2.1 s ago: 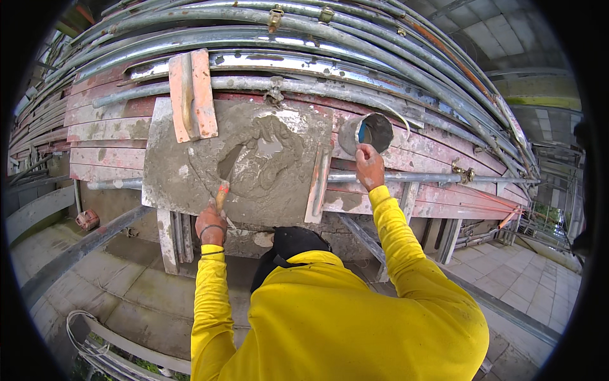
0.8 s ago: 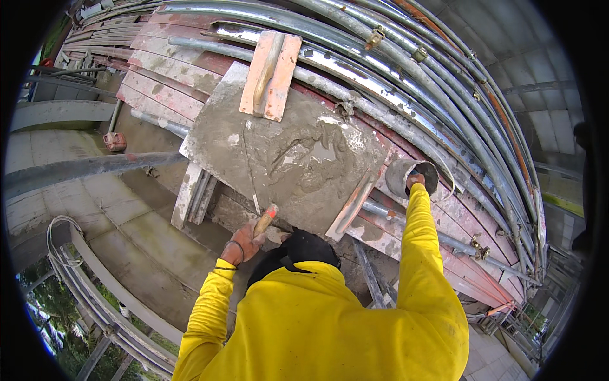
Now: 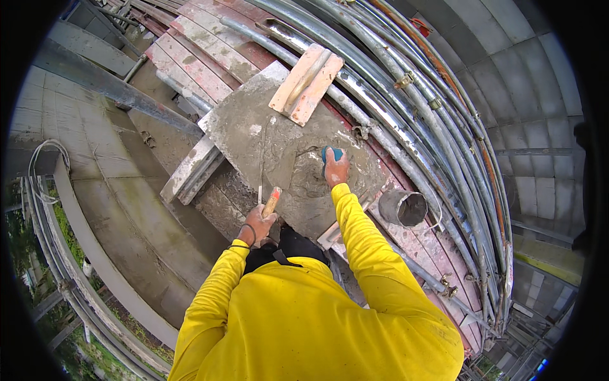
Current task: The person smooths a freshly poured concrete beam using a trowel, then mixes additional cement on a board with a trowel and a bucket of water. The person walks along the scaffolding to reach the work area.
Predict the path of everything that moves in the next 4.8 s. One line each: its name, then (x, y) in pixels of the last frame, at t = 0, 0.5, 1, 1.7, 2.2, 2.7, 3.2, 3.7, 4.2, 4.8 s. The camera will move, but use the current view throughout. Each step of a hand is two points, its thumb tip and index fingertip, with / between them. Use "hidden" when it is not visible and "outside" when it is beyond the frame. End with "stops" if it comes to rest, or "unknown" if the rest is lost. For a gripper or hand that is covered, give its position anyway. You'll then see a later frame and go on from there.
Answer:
trowel with orange handle: (277, 190) (269, 184) (244, 143) (245, 150) (245, 150) (245, 150) (245, 150) (245, 150) (245, 150) hidden
small blue scoop: (331, 155) (365, 163) (409, 205) hidden hidden hidden hidden hidden hidden hidden
left hand: (275, 215)/(269, 215) (270, 210)/(261, 211) (253, 168)/(244, 168) (261, 208)/(257, 216) (183, 213)/(183, 209) (184, 210)/(188, 210) (109, 223)/(114, 218) unknown
right hand: (330, 149)/(335, 151) (373, 155)/(376, 157) (417, 194)/(427, 199) (272, 145)/(272, 148) (90, 66)/(106, 45) (99, 55)/(110, 42) (100, 71)/(107, 57) (128, 61)/(132, 48) (134, 96)/(144, 80) (84, 35)/(87, 41)

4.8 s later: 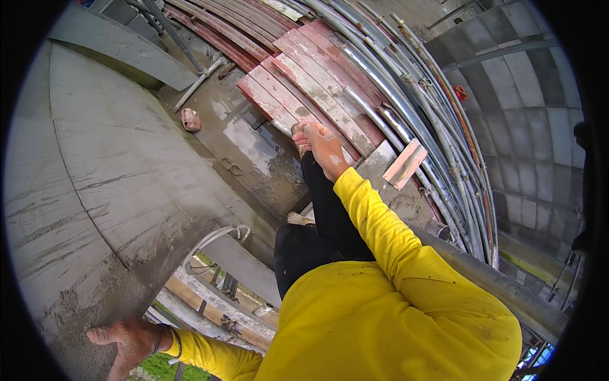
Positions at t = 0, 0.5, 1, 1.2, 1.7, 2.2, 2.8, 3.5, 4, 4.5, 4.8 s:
left hand: (86, 318)/outside (124, 171)/(84, 225) (235, 131)/(222, 145) (231, 106)/(226, 124) (208, 39)/(210, 49) (207, 30)/(202, 33) (197, 0)/(196, 4) outside outside outside outside
right hand: (308, 131)/(301, 132) (333, 137)/(329, 148) (327, 66)/(328, 73) (321, 53)/(323, 62) (323, 31)/(322, 39) outside outside outside outside outside outside

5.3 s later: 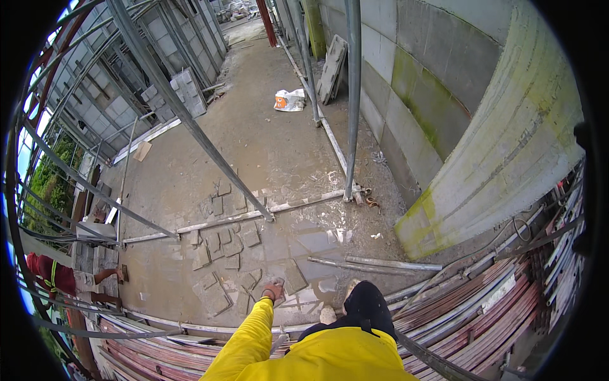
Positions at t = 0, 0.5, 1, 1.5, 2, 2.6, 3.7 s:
left hand: (284, 288)/(285, 287) (300, 246)/(299, 250) (272, 167)/(272, 172) (254, 111)/(255, 114) (256, 122)/(256, 128) (244, 121)/(243, 124) (236, 82)/(235, 85)
right hand: (392, 365)/(403, 359) (366, 211)/(372, 208) (306, 131)/(309, 132) (297, 104)/(300, 107) (310, 97)/(312, 98) (289, 83)/(290, 86) (271, 52)/(272, 54)

